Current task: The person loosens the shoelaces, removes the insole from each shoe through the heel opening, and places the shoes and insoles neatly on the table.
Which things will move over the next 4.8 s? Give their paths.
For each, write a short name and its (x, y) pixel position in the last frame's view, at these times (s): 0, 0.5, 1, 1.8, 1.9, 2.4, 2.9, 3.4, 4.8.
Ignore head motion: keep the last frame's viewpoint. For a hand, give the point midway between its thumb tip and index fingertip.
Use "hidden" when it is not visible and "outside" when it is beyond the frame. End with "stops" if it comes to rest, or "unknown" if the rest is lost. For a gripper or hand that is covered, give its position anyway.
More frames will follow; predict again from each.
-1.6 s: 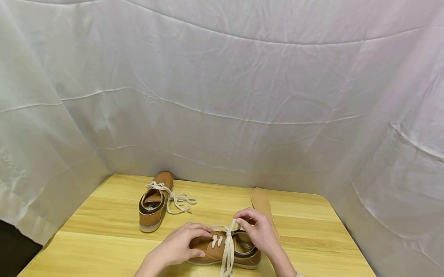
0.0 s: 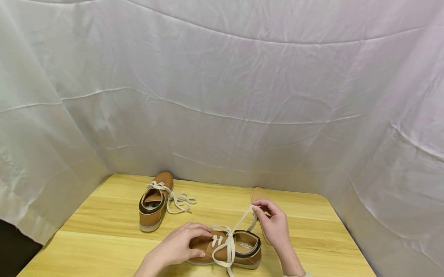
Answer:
white shoelace: (231, 236) (232, 235) (232, 234) (234, 233) (234, 233) (235, 233) (235, 232) (237, 232) (241, 233)
right hand: (255, 205) (259, 203) (265, 201) (270, 200) (271, 199) (276, 198) (281, 198) (287, 197) (306, 196)

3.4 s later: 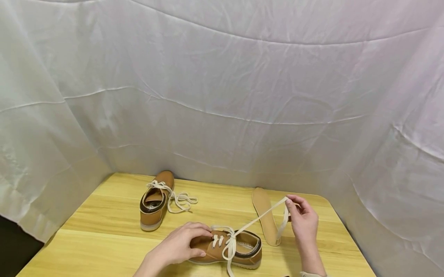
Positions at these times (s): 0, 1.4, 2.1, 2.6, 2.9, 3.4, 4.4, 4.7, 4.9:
white shoelace: (237, 232) (241, 233) (244, 232) (247, 231) (248, 231) (250, 232) (254, 232) (260, 234) (259, 234)
right hand: (288, 198) (308, 197) (318, 198) (326, 199) (328, 200) (335, 202) (343, 205) (357, 210) (352, 207)

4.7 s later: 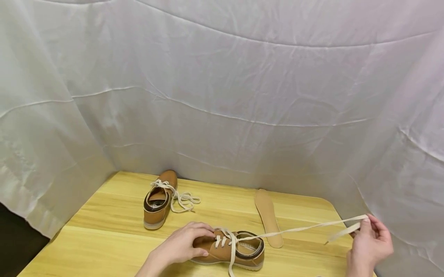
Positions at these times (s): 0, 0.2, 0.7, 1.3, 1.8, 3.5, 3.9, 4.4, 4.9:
white shoelace: (262, 235) (262, 235) (250, 234) (234, 240) (233, 240) (226, 240) stops
right hand: (362, 213) (356, 210) (307, 204) (268, 247) (268, 240) (232, 239) (234, 238) (237, 231) (238, 235)

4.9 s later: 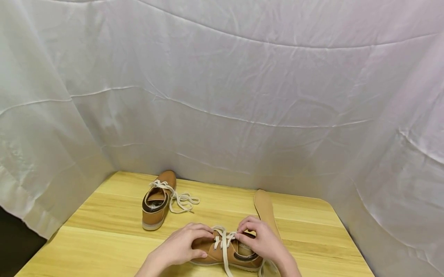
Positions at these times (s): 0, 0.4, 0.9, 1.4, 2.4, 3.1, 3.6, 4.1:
right hand: (237, 237) (234, 238) (233, 236) (237, 233) (241, 225) (237, 231) (242, 225) (247, 219)

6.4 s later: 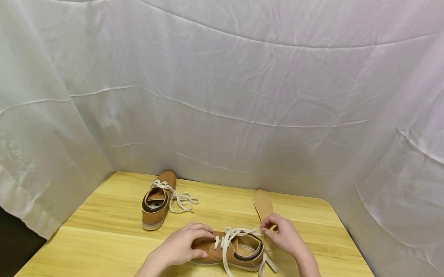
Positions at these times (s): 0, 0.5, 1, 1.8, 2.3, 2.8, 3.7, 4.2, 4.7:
right hand: (262, 227) (250, 228) (238, 237) (259, 226) (264, 230) (258, 223) (245, 233) (257, 226) (266, 230)

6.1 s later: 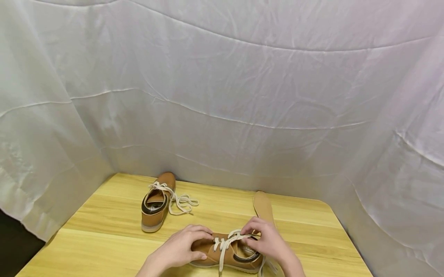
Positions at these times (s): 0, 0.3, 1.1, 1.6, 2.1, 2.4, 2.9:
white shoelace: (231, 239) (231, 238) (237, 234) (246, 236) (234, 233) (230, 235) (231, 236)
right hand: (243, 238) (243, 238) (268, 221) (287, 208) (254, 216) (247, 223) (248, 236)

